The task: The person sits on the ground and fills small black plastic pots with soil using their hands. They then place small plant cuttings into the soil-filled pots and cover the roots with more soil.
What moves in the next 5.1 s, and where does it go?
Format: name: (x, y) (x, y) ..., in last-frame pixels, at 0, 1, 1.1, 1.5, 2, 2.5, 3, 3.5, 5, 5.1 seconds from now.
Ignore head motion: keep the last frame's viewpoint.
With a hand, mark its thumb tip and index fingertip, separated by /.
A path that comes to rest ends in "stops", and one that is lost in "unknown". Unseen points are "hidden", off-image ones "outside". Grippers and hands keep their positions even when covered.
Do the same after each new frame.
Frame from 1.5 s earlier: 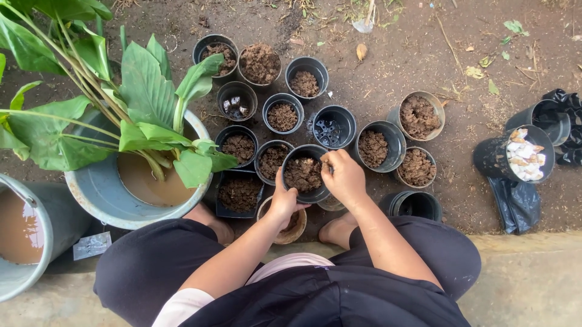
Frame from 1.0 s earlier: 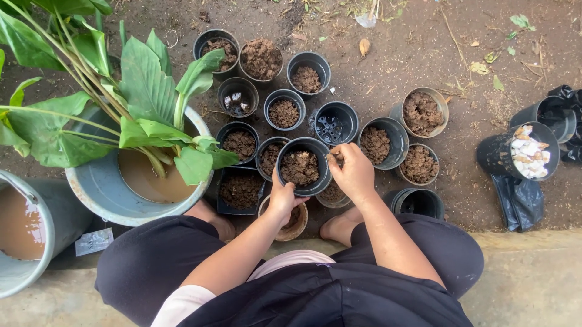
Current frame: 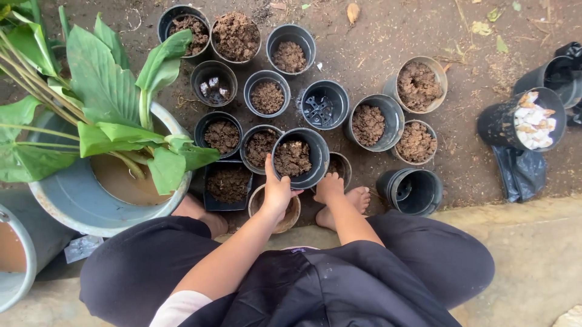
small black plastic pot with soil: (300, 158) (297, 161) (297, 160) (299, 156) (313, 164) (318, 178) (314, 173) (316, 170) (321, 169) (322, 169)
left hand: (284, 177)/(266, 154) (282, 178)/(265, 154) (281, 177)/(265, 154) (282, 174)/(266, 152) (295, 180)/(279, 154) (301, 194)/(289, 166) (297, 189)/(285, 161) (296, 186)/(285, 153) (299, 185)/(290, 152) (299, 185)/(291, 152)
right hand: (315, 198)/(326, 184) (316, 195)/(314, 186) (316, 195)/(315, 187) (316, 177)/(319, 170) (362, 162)/(353, 159) (323, 166)/(317, 154) (320, 162)/(319, 159) (311, 165)/(315, 155) (308, 164)/(310, 161) (307, 166)/(308, 161)

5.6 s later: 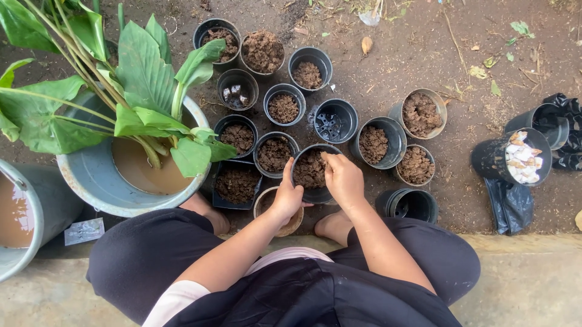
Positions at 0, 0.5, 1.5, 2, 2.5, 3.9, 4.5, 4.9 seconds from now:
right hand: (330, 169)/(322, 157) (315, 178)/(322, 169) (319, 170)/(320, 166) (316, 169)/(318, 169) (324, 171)/(315, 167) (324, 182)/(323, 154) (328, 173)/(324, 165) (329, 171)/(327, 173)

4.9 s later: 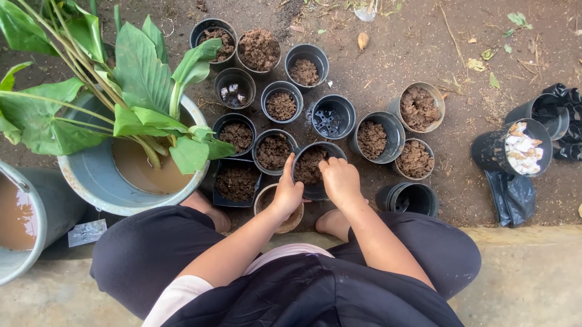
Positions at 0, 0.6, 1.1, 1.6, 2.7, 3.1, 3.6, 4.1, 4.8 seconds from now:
small black plastic pot with soil: (318, 170) (319, 169) (319, 168) (321, 170) (313, 162) (310, 156) (321, 172) stops
left hand: (298, 182)/(293, 154) (300, 181)/(292, 149) (300, 182)/(293, 150) (301, 182)/(293, 150) (296, 177)/(285, 149) (295, 170)/(281, 155) (299, 182)/(295, 153) stops
right hand: (327, 169)/(326, 170) (320, 177)/(318, 179) (316, 175)/(323, 170) (311, 175)/(317, 171) (329, 168)/(326, 167) (337, 159)/(342, 155) (341, 157)/(344, 145) (315, 182)/(325, 166) (315, 169)/(314, 162)

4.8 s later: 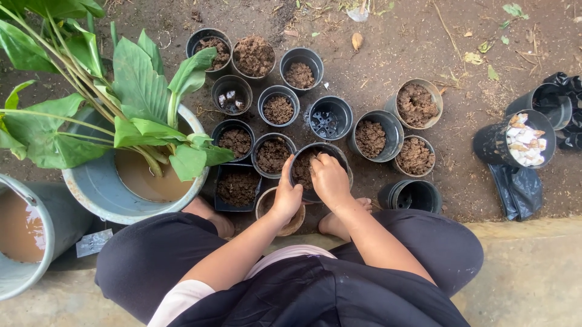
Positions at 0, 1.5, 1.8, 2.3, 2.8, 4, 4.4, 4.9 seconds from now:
small black plastic pot with soil: (318, 172) (299, 158) (302, 161) (302, 163) (303, 165) (295, 160) (300, 165) (322, 173)
left hand: (296, 184)/(291, 154) (289, 177)/(270, 154) (291, 178)/(273, 154) (291, 177)/(273, 153) (292, 179)/(276, 152) (283, 177)/(265, 151) (284, 182)/(269, 156) (302, 187)/(295, 156)
right hand: (313, 169)/(312, 162) (340, 165)/(339, 163) (322, 193)/(328, 190) (321, 193)/(325, 190) (318, 189)/(325, 192) (326, 187)/(332, 188) (341, 178)/(343, 178) (321, 178)/(328, 165)

